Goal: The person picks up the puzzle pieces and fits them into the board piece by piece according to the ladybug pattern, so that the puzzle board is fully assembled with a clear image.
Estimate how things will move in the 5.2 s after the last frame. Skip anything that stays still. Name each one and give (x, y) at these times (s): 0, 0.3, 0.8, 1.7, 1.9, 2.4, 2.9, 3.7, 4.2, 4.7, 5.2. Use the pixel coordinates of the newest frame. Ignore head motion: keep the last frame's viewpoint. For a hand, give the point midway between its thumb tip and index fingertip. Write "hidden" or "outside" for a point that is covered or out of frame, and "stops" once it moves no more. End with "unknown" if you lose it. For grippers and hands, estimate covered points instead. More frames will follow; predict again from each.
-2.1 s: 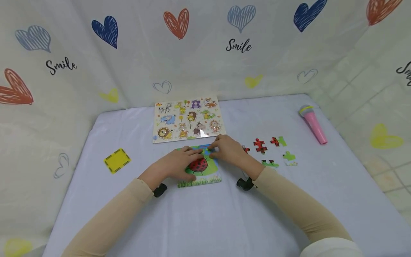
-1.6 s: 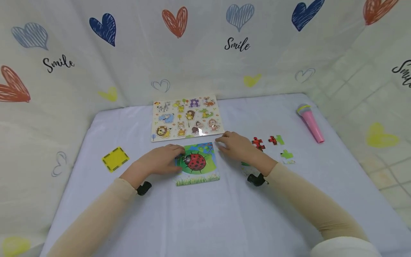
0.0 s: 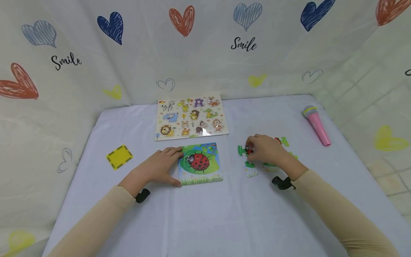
green puzzle piece with ladybug head: (243, 151) (239, 150) (225, 152) (197, 160) (191, 161) (187, 162) stops
right hand: (254, 153) (251, 154) (237, 155) (208, 164) (201, 165) (198, 167) (196, 167) (194, 166) (195, 166) (203, 169) (236, 153)

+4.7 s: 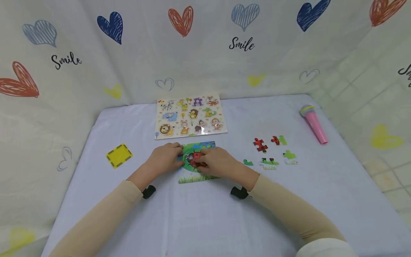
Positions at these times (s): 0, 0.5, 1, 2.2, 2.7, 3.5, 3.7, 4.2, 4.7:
red spotted puzzle piece: (260, 145) (260, 145) (258, 143) (258, 144) (249, 145) (221, 149) (214, 151) (199, 157) (197, 158)
right hand: (202, 167) (235, 151) (264, 146) (264, 142) (257, 140) (230, 145) (222, 147) (208, 153) (206, 155)

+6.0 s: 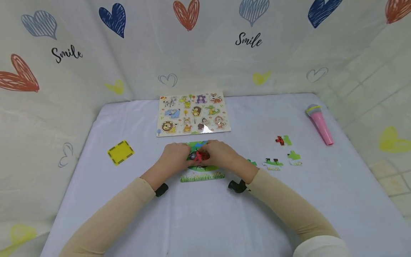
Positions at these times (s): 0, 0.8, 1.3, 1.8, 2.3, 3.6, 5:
left hand: (198, 162) (201, 164) (202, 160) (199, 168) (199, 169) (195, 171) (194, 170)
right hand: (205, 160) (206, 167) (207, 170) (213, 168) (214, 167) (237, 167) (285, 148)

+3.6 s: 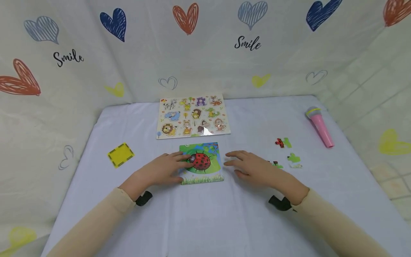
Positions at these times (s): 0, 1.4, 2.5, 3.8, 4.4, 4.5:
red and light green puzzle piece: (283, 143) (278, 148) (242, 155) (211, 160) stops
left hand: (194, 173) (193, 173) (193, 172) (196, 172) (205, 174) (206, 174)
right hand: (236, 170) (285, 150) (250, 157) (216, 163) stops

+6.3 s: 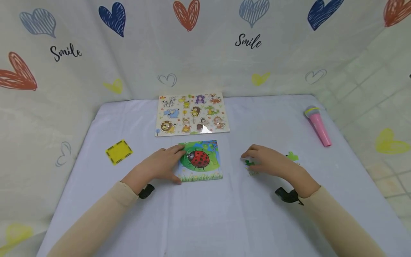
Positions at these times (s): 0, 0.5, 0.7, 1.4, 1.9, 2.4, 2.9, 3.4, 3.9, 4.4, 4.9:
green and white corner puzzle piece: (250, 167) (251, 168) (252, 168) (235, 165) (214, 167) (197, 169) (188, 171) (188, 171) stops
right hand: (251, 165) (259, 170) (259, 169) (243, 166) (222, 167) (205, 172) (196, 172) (196, 174) (194, 176) (197, 178) (198, 181)

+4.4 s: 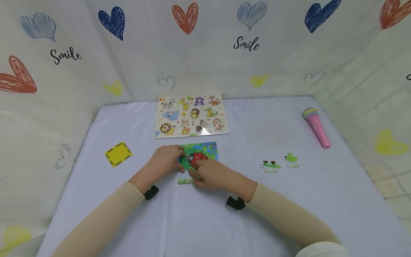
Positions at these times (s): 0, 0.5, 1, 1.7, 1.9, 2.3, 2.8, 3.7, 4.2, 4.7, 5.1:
puzzle piece with ladybug legs: (270, 166) (270, 166) (270, 166) (271, 166) (270, 166) (268, 167) (259, 168) (229, 165) (208, 170) (198, 172) (197, 173)
right hand: (196, 180) (198, 183) (221, 173) (278, 167) (280, 169) (278, 168) (270, 169) (239, 167) (219, 171) (208, 174) (206, 174)

